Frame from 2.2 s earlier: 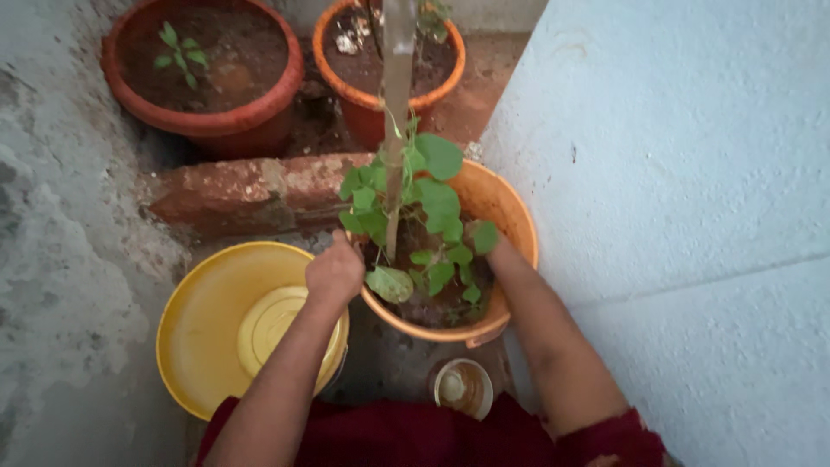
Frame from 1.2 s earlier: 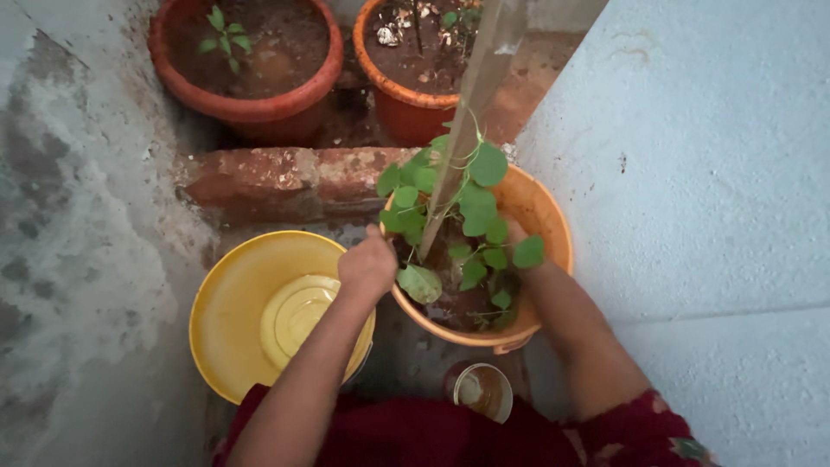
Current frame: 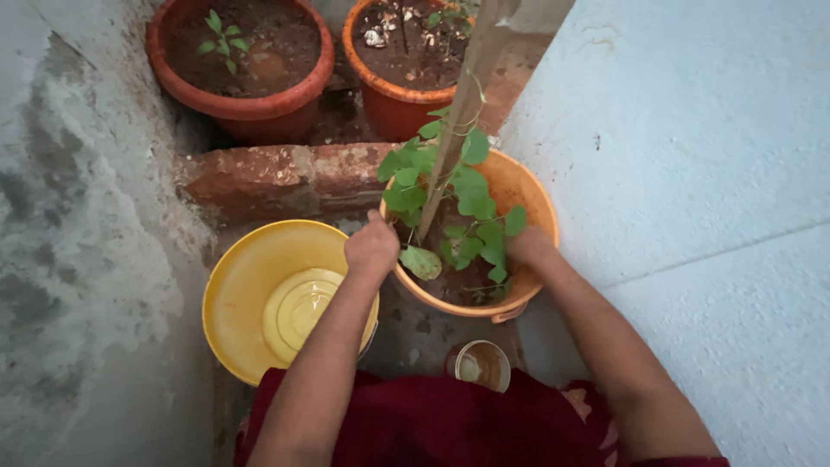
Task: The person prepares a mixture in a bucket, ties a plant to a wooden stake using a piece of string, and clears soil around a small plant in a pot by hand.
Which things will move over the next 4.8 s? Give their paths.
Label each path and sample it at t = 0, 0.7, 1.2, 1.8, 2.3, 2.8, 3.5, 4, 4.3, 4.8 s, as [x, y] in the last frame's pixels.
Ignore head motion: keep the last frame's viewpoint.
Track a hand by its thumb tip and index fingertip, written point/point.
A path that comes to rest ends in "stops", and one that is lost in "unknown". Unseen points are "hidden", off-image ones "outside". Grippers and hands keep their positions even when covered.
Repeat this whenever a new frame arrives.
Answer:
clump of dead stems and plant debris: hidden [579, 212] [537, 195] [542, 205] [546, 212] [532, 180] [534, 184] [536, 186] [560, 163] [506, 181]
right hand: [503, 252]/[511, 245] [579, 189]/[576, 210] [543, 187]/[543, 188] [485, 250]/[486, 239] [543, 219]/[543, 218] [521, 194]/[540, 189] [472, 233]/[469, 221] [547, 194]/[545, 182] [572, 178]/[570, 184] [478, 216]/[482, 216]

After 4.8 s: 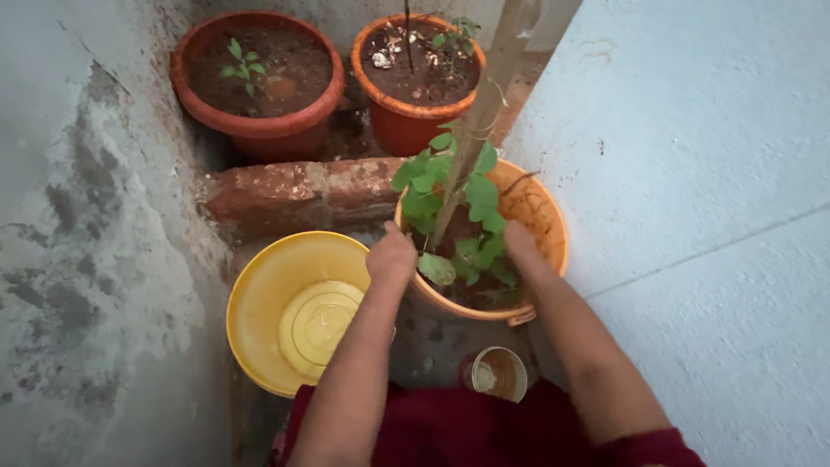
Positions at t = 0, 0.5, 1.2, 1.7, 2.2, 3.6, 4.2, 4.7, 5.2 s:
clump of dead stems and plant debris: [516, 195] [526, 197] [544, 202] [542, 218] [546, 197] [533, 170] [572, 192] [532, 174] [526, 167]
left hand: [409, 234]/[393, 232] [406, 234]/[392, 234] [416, 228]/[395, 229] [500, 212]/[511, 200] [544, 177]/[534, 159] [548, 155]/[539, 146] [605, 208]/[589, 174] [558, 180]/[546, 167] [557, 172]/[538, 158]
right hand: [490, 230]/[495, 230] [504, 225]/[517, 223] [550, 209]/[551, 204] [557, 228]/[552, 204] [548, 210]/[546, 186] [541, 233]/[546, 196] [583, 204]/[578, 191] [591, 223]/[586, 210] [537, 263]/[539, 251]

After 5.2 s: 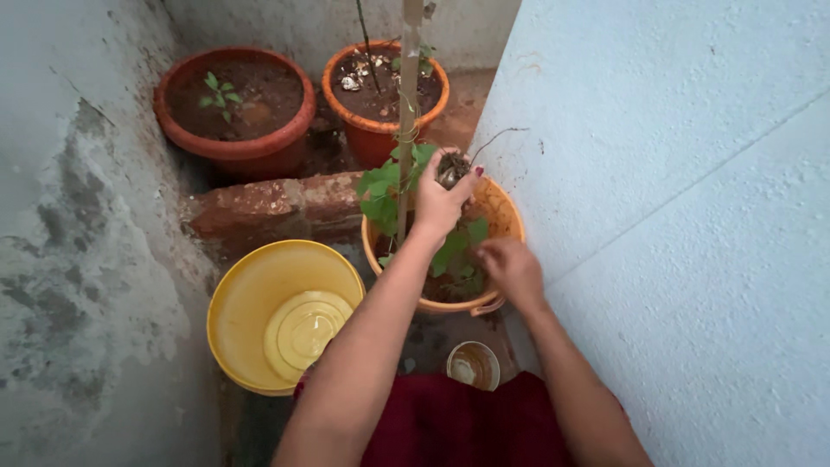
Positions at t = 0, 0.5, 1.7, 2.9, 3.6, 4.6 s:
clump of dead stems and plant debris: [453, 169] [438, 176] [443, 184] [297, 160] [307, 169] [296, 258]
left hand: [479, 172]/[463, 160] [464, 180]/[450, 171] [466, 194]/[460, 171] [318, 153]/[304, 143] [329, 167]/[325, 164] [299, 255]/[293, 251]
right hand: [478, 258]/[480, 247] [476, 234]/[480, 217] [443, 263]/[437, 246] [448, 223]/[443, 209] [423, 247]/[430, 245] [379, 277]/[380, 258]

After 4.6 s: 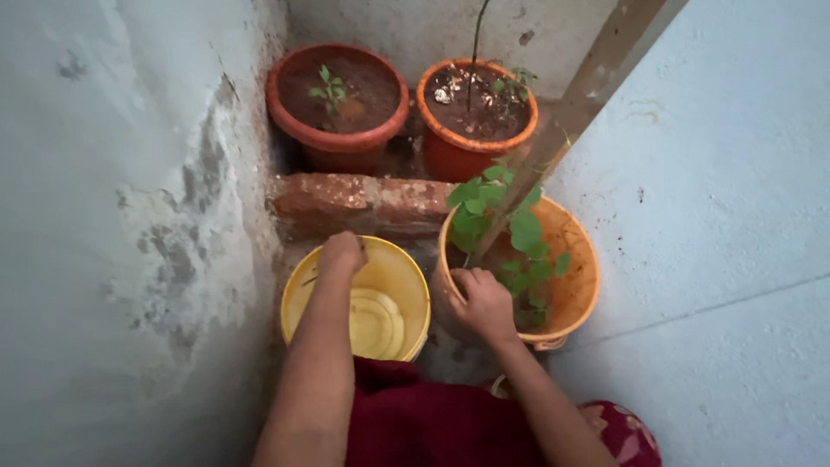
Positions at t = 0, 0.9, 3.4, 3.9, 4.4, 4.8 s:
orange bucket with staked vine: [519, 267] [527, 249] [442, 202] stops
clump of dead stems and plant debris: [355, 249] [363, 186] [291, 174] [290, 171] [292, 183] [294, 183]
left hand: [359, 247]/[352, 241] [367, 197]/[358, 178] [316, 160]/[321, 136] stops

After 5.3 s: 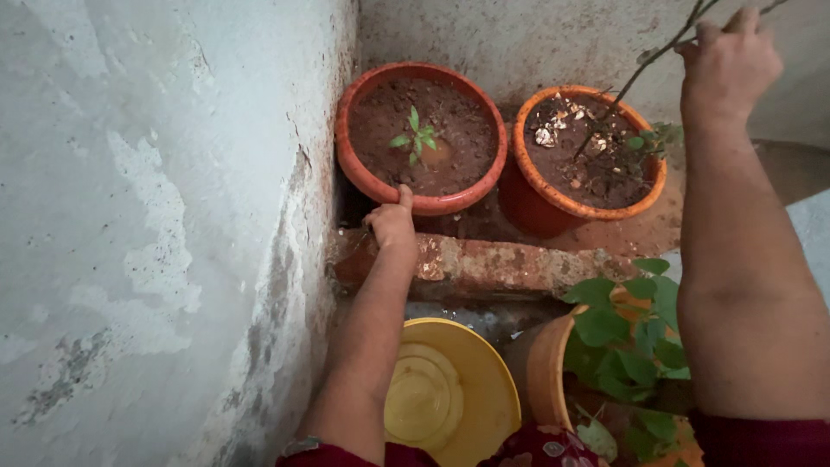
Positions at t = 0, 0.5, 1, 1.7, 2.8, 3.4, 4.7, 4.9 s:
clump of dead stems and plant debris: [368, 230] [371, 232] [368, 233] [370, 229] [372, 233] [374, 233] [420, 191] [424, 188]
small dry twig: [733, 25] [646, 88] [653, 95] hidden hidden hidden hidden hidden
left hand: [395, 216]/[400, 185] [396, 216]/[401, 185] [396, 213]/[401, 183] [395, 215]/[400, 185] [395, 215]/[398, 186] [397, 218]/[400, 189] [424, 190]/[417, 177] [426, 189]/[419, 177]
right hand: [685, 57]/[705, 35] [664, 45]/[656, 58] [677, 65]/[673, 65] [714, 55]/[713, 51] [536, 164]/[537, 154] [444, 188]/[440, 182] [465, 152]/[453, 144] [466, 139]/[454, 118]

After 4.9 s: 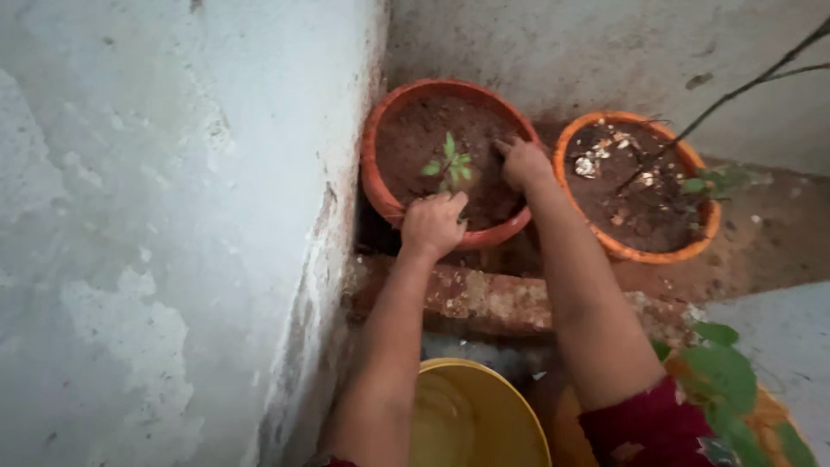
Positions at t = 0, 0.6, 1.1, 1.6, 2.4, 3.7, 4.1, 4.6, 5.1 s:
clump of dead stems and plant debris: [462, 218] [463, 215] [461, 211] hidden hidden [468, 199] [466, 204] [465, 208] [471, 205]
left hand: [463, 219]/[457, 205] [465, 216]/[458, 200] [460, 212]/[455, 200] [464, 206]/[455, 199] [462, 203]/[463, 182] [466, 199]/[462, 188] [466, 207]/[459, 194] [464, 209]/[459, 194] [464, 200]/[463, 190]
right hand: [506, 160]/[494, 137] [481, 130]/[481, 109] [479, 165]/[472, 154] [408, 132]/[398, 113] [449, 122]/[437, 115] [501, 136]/[489, 105] [501, 157]/[482, 139] [488, 168]/[484, 148] [462, 136]/[432, 124]

